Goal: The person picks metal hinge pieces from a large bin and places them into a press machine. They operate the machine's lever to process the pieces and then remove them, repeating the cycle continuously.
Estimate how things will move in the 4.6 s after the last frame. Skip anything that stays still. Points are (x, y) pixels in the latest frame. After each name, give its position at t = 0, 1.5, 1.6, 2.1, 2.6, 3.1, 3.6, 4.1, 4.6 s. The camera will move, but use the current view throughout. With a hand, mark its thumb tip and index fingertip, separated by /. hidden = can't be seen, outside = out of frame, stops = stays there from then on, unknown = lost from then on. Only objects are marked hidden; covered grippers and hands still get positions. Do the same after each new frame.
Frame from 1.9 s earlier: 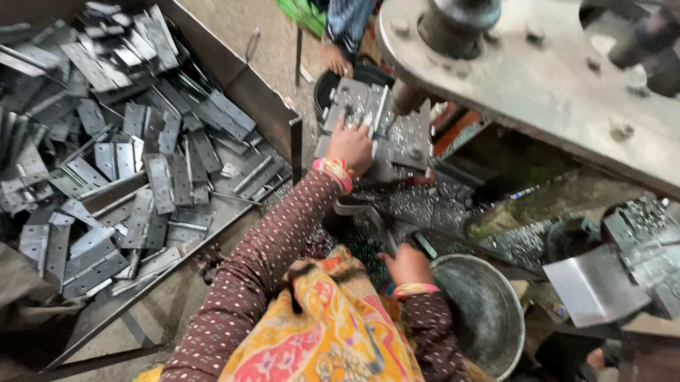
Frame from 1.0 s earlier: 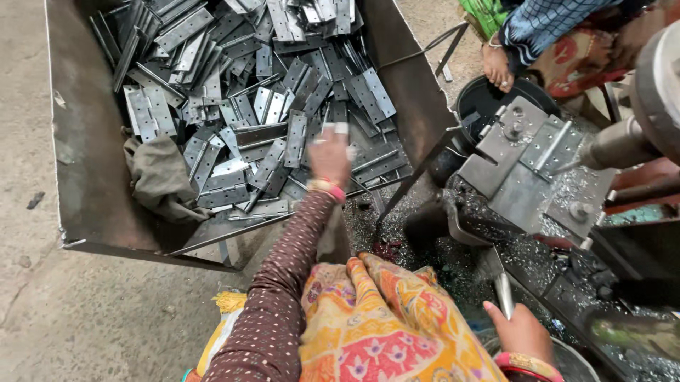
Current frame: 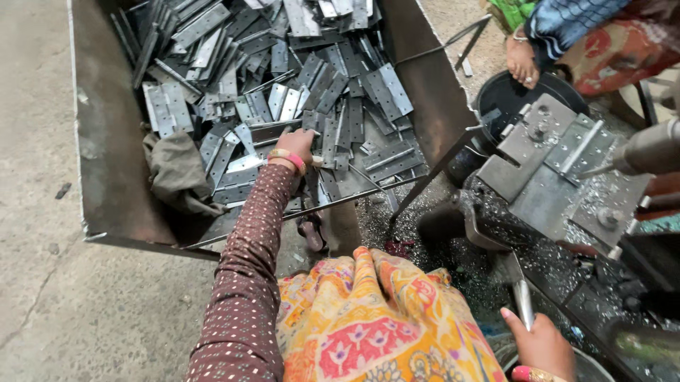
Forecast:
steel hinge with holes: (580, 149) (580, 149) (580, 144) (584, 131) hidden hidden hidden hidden hidden
steel hinge with holes: (308, 164) (557, 205) (557, 206) (559, 190) (576, 168) (564, 165) (572, 147) (545, 218) (532, 200)
bent metal machine lever: (521, 291) (514, 283) (520, 289) (494, 293) (497, 290) (484, 295) (490, 292) (530, 289) (529, 279)
left hand: (317, 160)/(313, 138) (549, 251)/(551, 211) (550, 242)/(538, 207) (529, 220)/(526, 207) (534, 204)/(534, 188) (545, 199)/(534, 188) (540, 179)/(534, 175) (522, 252)/(529, 236) (555, 216)/(561, 200)
right hand: (507, 312)/(529, 331) (498, 309)/(523, 321) (501, 308)/(527, 319) (481, 315)/(497, 327) (483, 306)/(496, 318) (473, 313)/(487, 323) (482, 310)/(496, 320) (551, 294)/(572, 299) (550, 300)/(572, 303)

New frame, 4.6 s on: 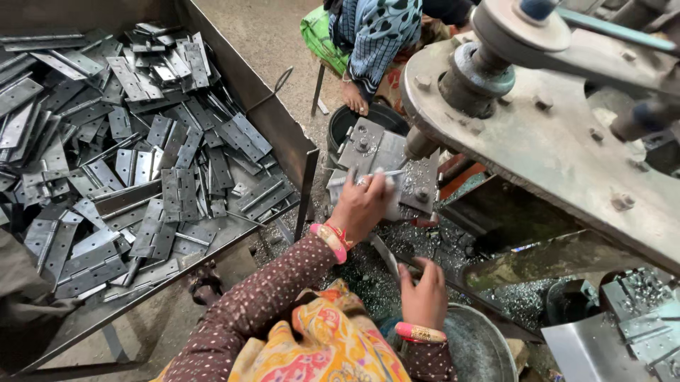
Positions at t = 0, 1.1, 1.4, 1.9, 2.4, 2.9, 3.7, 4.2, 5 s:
steel hinge with holes: (364, 194) (383, 189) (378, 192) (384, 182) (385, 185) (386, 176) (385, 167) (385, 171) (389, 155)
bent metal machine lever: (386, 256) (384, 260) (385, 258) (388, 258) (389, 262) (392, 255) (383, 271) (379, 281) (389, 251)
left hand: (382, 202)/(382, 189) (389, 212)/(381, 188) (374, 222)/(369, 213) (378, 205)/(373, 198) (376, 214)/(370, 204) (378, 204)/(374, 199) (376, 197)/(371, 191) (375, 193)/(369, 186) (378, 189)/(373, 186)
right hand: (402, 266)/(417, 263) (378, 289)/(401, 282) (375, 286)/(400, 279) (379, 280)/(400, 275) (384, 282)/(402, 281) (387, 278)/(404, 278) (378, 291)/(394, 293) (374, 296)/(389, 302) (383, 273)/(400, 277)

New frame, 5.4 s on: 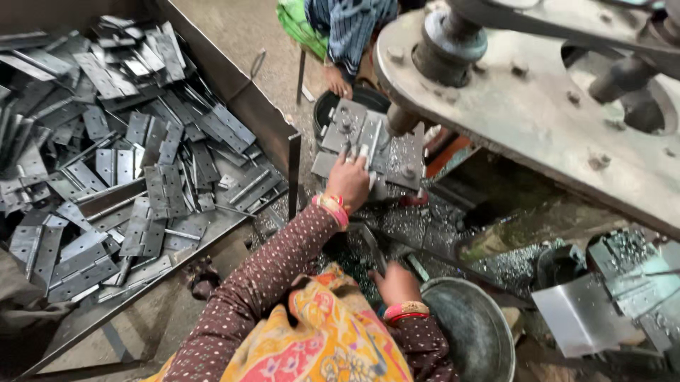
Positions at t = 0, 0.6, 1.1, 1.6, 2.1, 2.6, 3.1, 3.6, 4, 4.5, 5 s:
steel hinge with holes: (373, 142) (378, 147) (375, 132) (390, 139) (390, 139) (390, 139) (391, 130) (393, 117) hidden hidden hidden
steel hinge with holes: hidden hidden hidden (204, 210) (312, 144) (380, 190) (382, 171) (384, 157) (378, 156) (381, 149) (384, 145)
bent metal machine lever: (376, 254) (376, 257) (381, 257) (391, 260) (394, 264) (392, 255) (382, 270) (386, 263) (390, 244) (389, 245) (388, 251)
left hand: (364, 178)/(361, 177) (368, 182)/(361, 181) (365, 177)/(361, 176) (207, 198)/(196, 193) (307, 170)/(304, 161) (382, 219)/(370, 198) (373, 202)/(375, 194) (375, 181)/(368, 171) (370, 185)/(364, 181) (373, 178)/(369, 177) (372, 182)/(369, 177)
right hand: (371, 272)/(389, 276) (369, 273)/(388, 276) (375, 282)/(392, 289) (385, 279)/(405, 288) (388, 281)/(407, 287) (386, 274)/(404, 278) (374, 291)/(389, 299) (382, 278)/(399, 279) (386, 263)/(403, 267) (384, 268)/(403, 271) (383, 275)/(400, 273)

